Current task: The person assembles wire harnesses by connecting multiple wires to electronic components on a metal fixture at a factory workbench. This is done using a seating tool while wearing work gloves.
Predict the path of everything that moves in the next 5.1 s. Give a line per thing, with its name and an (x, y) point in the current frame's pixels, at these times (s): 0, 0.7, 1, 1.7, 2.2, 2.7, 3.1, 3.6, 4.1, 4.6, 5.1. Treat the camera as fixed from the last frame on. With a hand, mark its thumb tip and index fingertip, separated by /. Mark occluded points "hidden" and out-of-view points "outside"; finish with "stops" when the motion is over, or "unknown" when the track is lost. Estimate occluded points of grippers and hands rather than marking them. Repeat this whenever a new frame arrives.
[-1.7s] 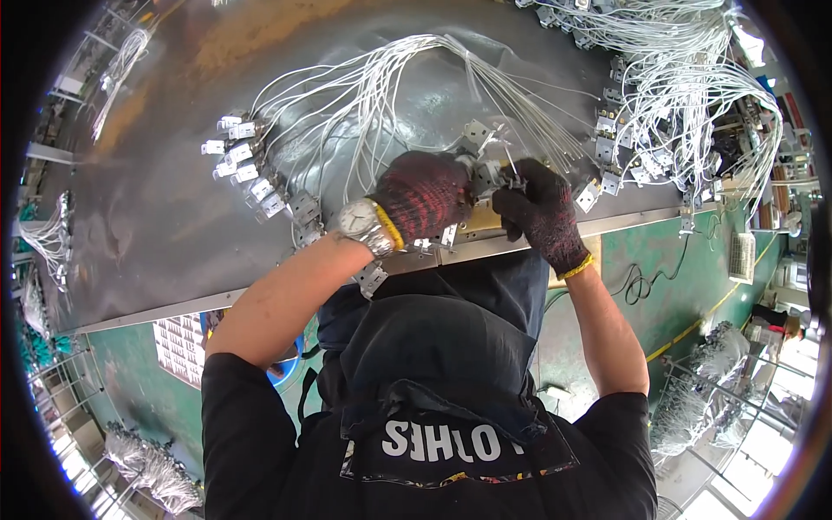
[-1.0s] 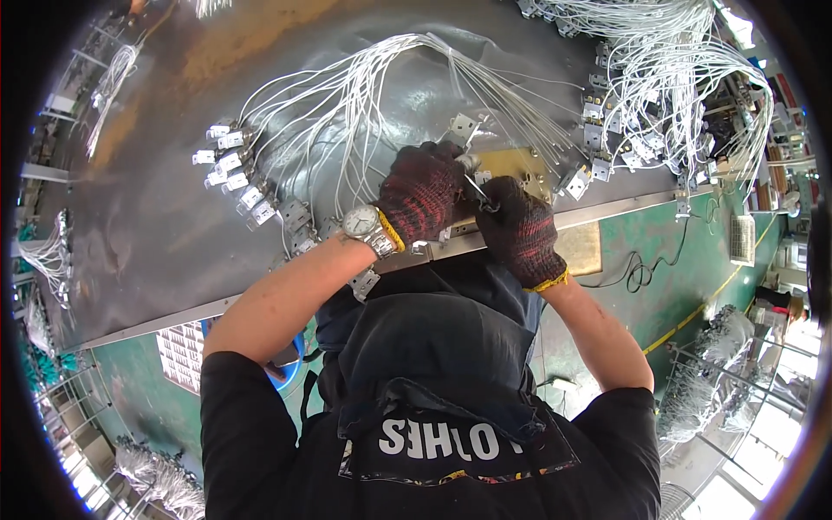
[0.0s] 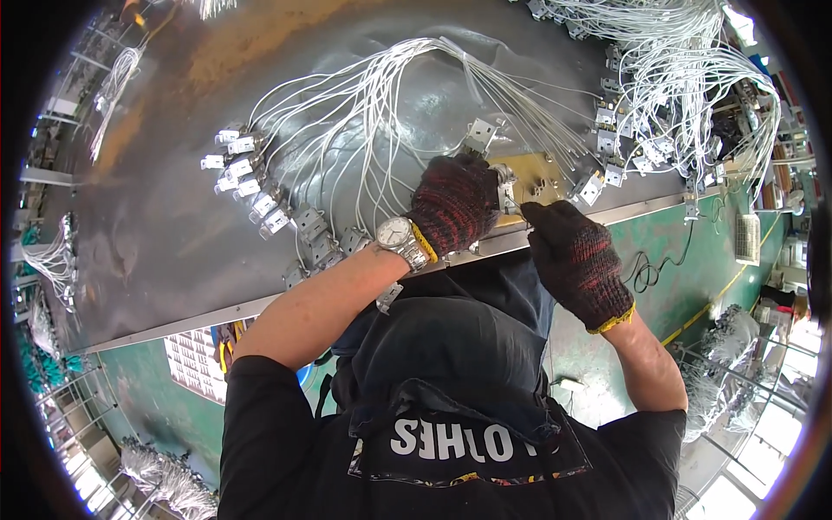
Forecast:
thin metal seating tool: (519, 207) (521, 205) (527, 210) hidden hidden hidden hidden (527, 170) (520, 183) (527, 184) (529, 194)
white wire bundle with metal components: (383, 88) (380, 90) (388, 99) (386, 96) (379, 100) (376, 95) (396, 107) (382, 102) stops
left hand: (494, 206)/(498, 184) (495, 206)/(492, 186) (498, 197)/(497, 182) (496, 185)/(484, 173) (476, 221)/(453, 209) (468, 197)/(452, 193) (482, 208)/(475, 200) (472, 214)/(469, 182) (472, 213)/(467, 186) (473, 214)/(473, 182) (493, 213)/(501, 181)
right hand: (543, 233)/(532, 209) (537, 221)/(531, 202) (539, 235)/(535, 207) (546, 244)/(537, 222) (519, 156)/(516, 136) (497, 138)/(492, 121) (523, 190)/(530, 188) (510, 201)/(511, 190) (500, 211)/(504, 200) (500, 214)/(506, 201) (526, 221)/(521, 199)

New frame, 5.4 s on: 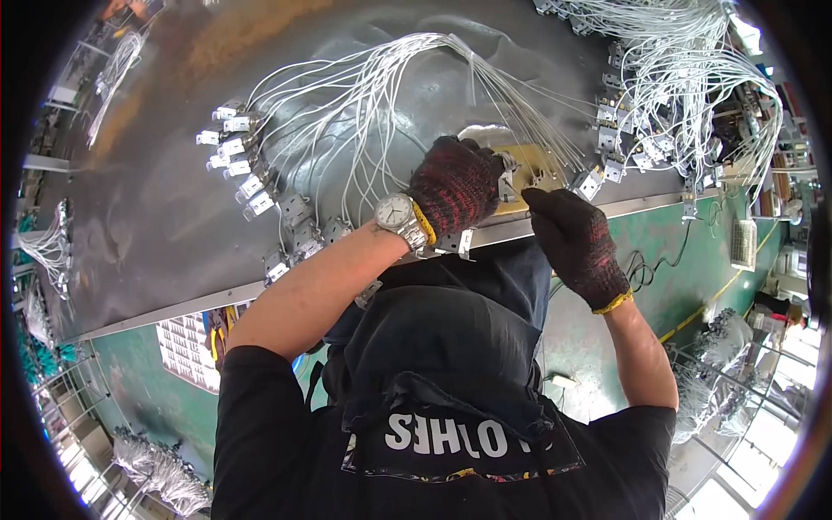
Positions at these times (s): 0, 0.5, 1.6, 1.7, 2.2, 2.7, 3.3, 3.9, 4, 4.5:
thin metal seating tool: (519, 192) (517, 190) (526, 224) (523, 222) hidden hidden hidden hidden hidden hidden
white wire bundle with metal components: (377, 84) (382, 79) (377, 84) (382, 82) (374, 77) (362, 51) outside outside outside outside
left hand: (488, 198)/(495, 169) (493, 191)/(495, 169) (494, 211)/(485, 166) (501, 198)/(488, 149) (405, 81)/(399, 46) (386, 59)/(375, 37) outside outside outside outside
right hand: (541, 217)/(530, 193) (537, 214)/(528, 196) (530, 239)/(515, 236) (531, 241)/(511, 240) (517, 243)/(497, 247) (493, 254)/(485, 246) (492, 258)/(478, 234) (483, 256)/(474, 247) stops

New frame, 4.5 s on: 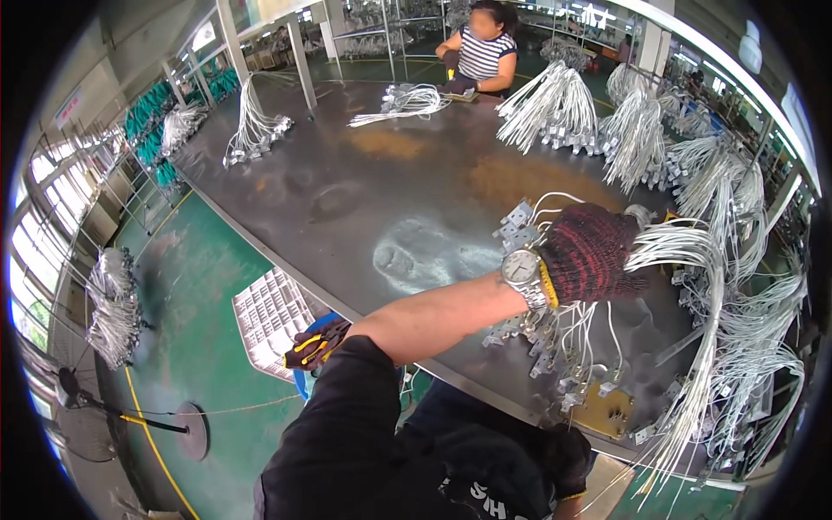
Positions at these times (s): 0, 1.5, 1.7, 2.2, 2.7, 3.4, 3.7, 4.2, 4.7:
white wire bundle with metal components: (611, 253) (600, 267) (605, 240) (601, 260) (601, 279) (613, 265) (596, 263) (558, 226) (266, 152)
left hand: (640, 287)/(633, 223) (623, 291)/(622, 254) (637, 253)/(626, 212) (629, 286)/(620, 237) (628, 327)/(620, 270) (645, 286)/(634, 242) (631, 279)/(613, 234) (590, 235)/(571, 202) (275, 138)/(242, 140)
right hand: (552, 443)/(553, 435) (549, 445)/(546, 435) (550, 446)/(547, 435) (540, 450)/(541, 437) (539, 448)/(541, 437) (541, 444)/(542, 434) (537, 445)/(538, 433) (537, 437)/(535, 437) (526, 422)/(520, 421)

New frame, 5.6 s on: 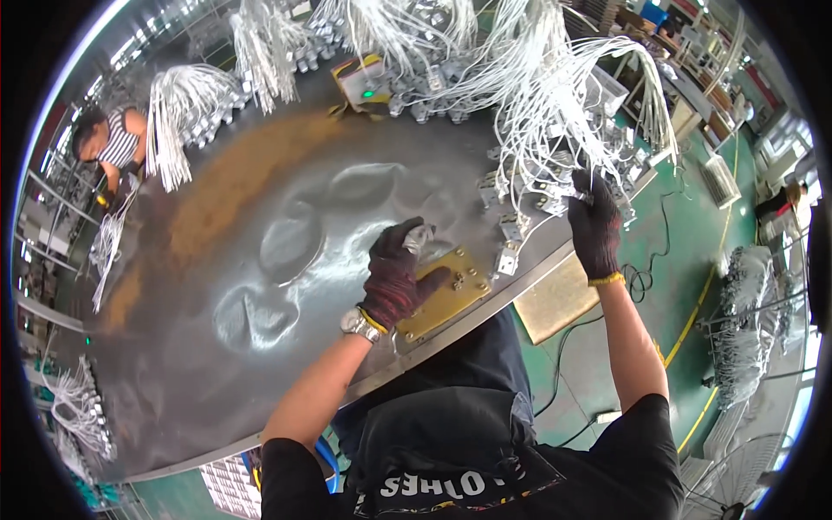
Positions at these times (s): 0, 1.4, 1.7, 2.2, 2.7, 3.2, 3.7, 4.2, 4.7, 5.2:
thin metal seating tool: hidden (651, 38) (609, 73) (518, 153) (423, 241) (399, 267) (423, 277) (417, 272) (460, 228) (425, 323)
white wire bundle with metal components: (553, 110) (557, 99) (580, 144) (404, 238) (277, 307) (291, 287) (308, 241) (310, 237) (315, 202) (314, 208)
left hand: (443, 272)/(422, 228) (377, 326)/(359, 300) (447, 310)/(402, 235) (425, 283)/(394, 237) (267, 330)/(223, 318) (381, 296)/(344, 256) (407, 233)/(365, 192) (359, 315)/(339, 283) (371, 250)/(357, 218) (376, 343)/(357, 302)
right hand: (575, 197)/(577, 174) (615, 44)/(608, 33) (688, 40)/(654, 9) (210, 132)/(199, 131) (432, 268)/(414, 249) (407, 290)/(393, 254) (426, 299)/(416, 267) (420, 289)/(413, 265) (448, 252)/(445, 237) (418, 345)/(411, 325)

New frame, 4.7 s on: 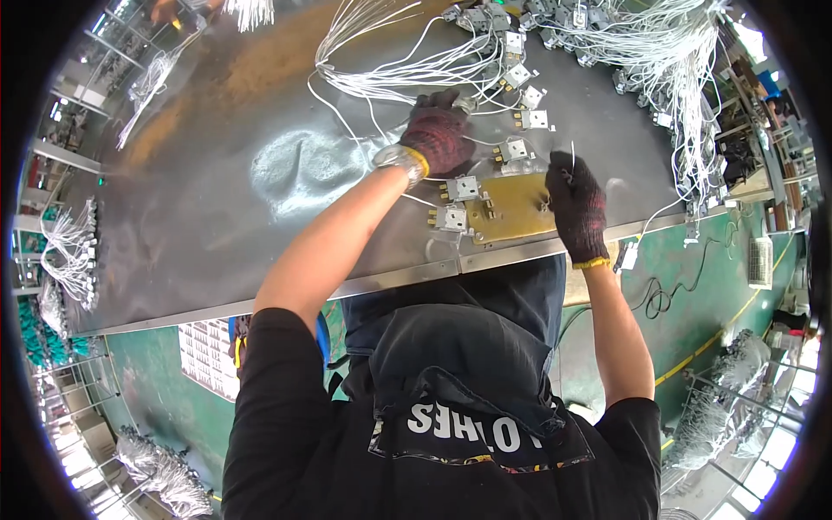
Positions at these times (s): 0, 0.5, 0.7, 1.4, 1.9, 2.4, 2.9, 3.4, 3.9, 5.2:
thin metal seating tool: (573, 156) (501, 232) (512, 234) (522, 235) (539, 204) (548, 191) (518, 206) (549, 212) (524, 214) (544, 199)
left hand: (468, 138)/(465, 103) (441, 233)/(434, 184) (458, 211)/(440, 172) (450, 191)/(456, 156) (485, 224)/(487, 176) (498, 233)/(500, 181) (505, 232)/(508, 185) (507, 230)/(510, 193) (516, 222)/(512, 195) (525, 212)/(516, 191)
right hand: (553, 173)/(554, 158) (485, 252)/(484, 229) (491, 255)/(492, 232) (498, 255)/(499, 233) (514, 221)/(521, 193) (517, 210)/(523, 202) (501, 222)/(508, 211) (557, 240)/(545, 210) (546, 242)/(534, 218) (547, 223)/(544, 216)

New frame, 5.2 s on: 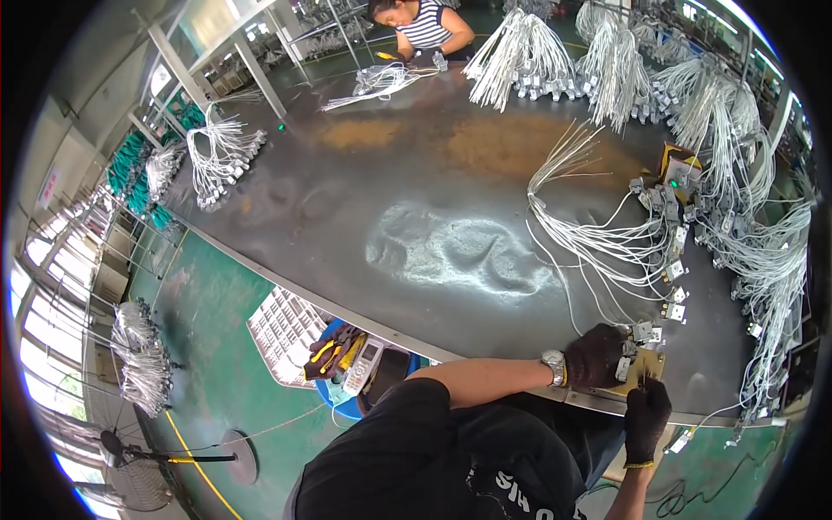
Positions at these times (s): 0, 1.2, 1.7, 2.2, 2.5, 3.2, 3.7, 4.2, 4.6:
thin metal seating tool: (645, 373) (641, 337) (637, 352) (635, 355) (634, 362) (623, 370) (629, 382) (634, 375) (639, 375)
left hand: (628, 378)/(629, 359) (614, 356)/(608, 345) (597, 367)/(594, 356) (592, 376)/(602, 355) (598, 378)/(609, 359) (611, 385)/(620, 355) (616, 384)/(627, 364) (618, 377)/(624, 364) (613, 386)/(624, 364)
right hand: (638, 393)/(639, 387) (634, 346)/(634, 342) (622, 370)/(624, 363) (620, 375)/(625, 366) (620, 382)/(626, 372) (613, 389)/(621, 372) (636, 404)/(639, 383) (636, 397)/(639, 383) (641, 395)/(645, 381)

